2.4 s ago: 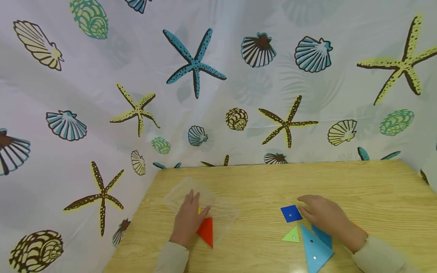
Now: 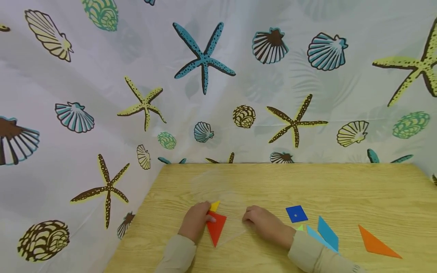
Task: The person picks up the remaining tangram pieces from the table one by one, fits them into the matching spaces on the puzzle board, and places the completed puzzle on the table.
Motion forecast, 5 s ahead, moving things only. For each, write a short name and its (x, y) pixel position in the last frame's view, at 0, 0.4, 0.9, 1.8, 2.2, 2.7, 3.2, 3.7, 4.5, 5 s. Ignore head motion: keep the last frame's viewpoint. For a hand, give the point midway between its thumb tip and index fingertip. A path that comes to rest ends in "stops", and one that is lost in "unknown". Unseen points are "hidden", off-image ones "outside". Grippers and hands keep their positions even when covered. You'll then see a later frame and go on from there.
clear plastic tangram case: (221, 206) (229, 205) (243, 204) (265, 204) (277, 206) (280, 207) stops
large light blue triangle: (316, 236) (316, 236) (316, 236) (316, 236) (316, 236) (316, 236) (316, 236) (362, 270) (360, 266) (359, 267)
left hand: (214, 214) (223, 211) (235, 210) (254, 212) (263, 212) (266, 213) stops
right hand: (244, 218) (252, 221) (263, 226) (285, 236) (295, 239) (298, 239) (315, 240) (356, 258) (358, 262) (360, 265)

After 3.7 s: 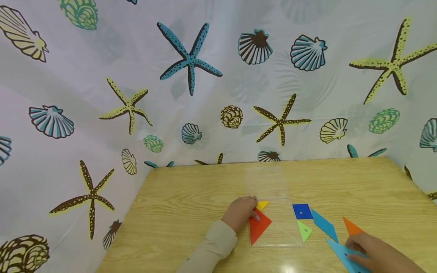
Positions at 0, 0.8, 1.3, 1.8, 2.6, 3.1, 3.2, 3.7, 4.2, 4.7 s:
large light blue triangle: (349, 259) (346, 256) (346, 257) (344, 266) (344, 261) (330, 244) (325, 244) (301, 248) (287, 250) (278, 245)
right hand: (341, 248) (343, 252) (345, 254) (346, 260) (338, 250) (322, 236) (320, 237) (303, 242) (289, 239) (282, 232)

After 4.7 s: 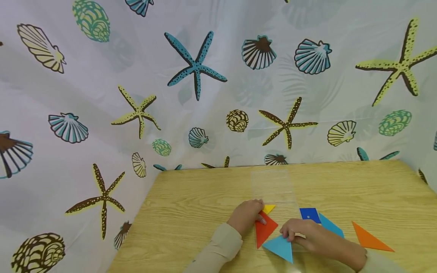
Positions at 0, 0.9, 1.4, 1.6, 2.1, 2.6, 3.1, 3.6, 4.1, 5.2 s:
right hand: (288, 235) (283, 234) (282, 232) (282, 229) (282, 239) (284, 245) (283, 241) stops

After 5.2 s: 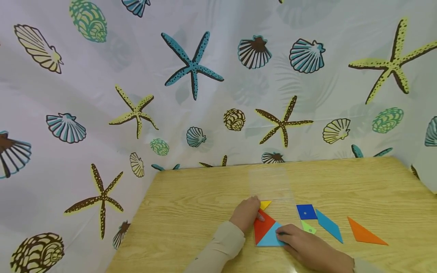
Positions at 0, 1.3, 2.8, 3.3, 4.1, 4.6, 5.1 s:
blue parallelogram: (329, 226) (326, 221) (327, 224) (328, 224) (310, 221) (302, 221) (298, 220)
right hand: (278, 237) (313, 215) (318, 218) (320, 216) (301, 206) (293, 206) (289, 205)

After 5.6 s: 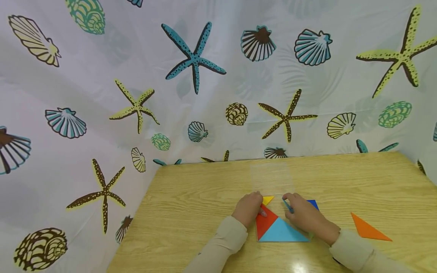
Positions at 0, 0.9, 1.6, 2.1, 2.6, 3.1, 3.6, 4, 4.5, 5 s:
blue parallelogram: (289, 208) (286, 210) (289, 217) (295, 214) (297, 217) (296, 219) (296, 219) (296, 219) (300, 220) (300, 220)
right hand: (282, 202) (276, 205) (279, 204) (283, 201) (285, 205) (286, 208) (286, 208) (288, 206) (307, 202) (312, 200)

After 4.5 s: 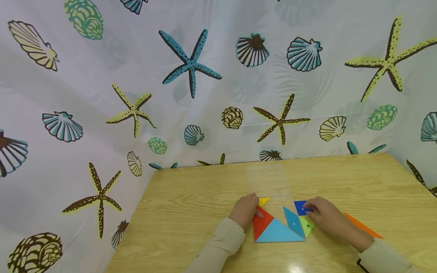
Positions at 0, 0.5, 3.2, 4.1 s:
dark blue square: (302, 208) (304, 208) (296, 208) (280, 211)
right hand: (301, 206) (306, 204) (296, 207) (284, 209)

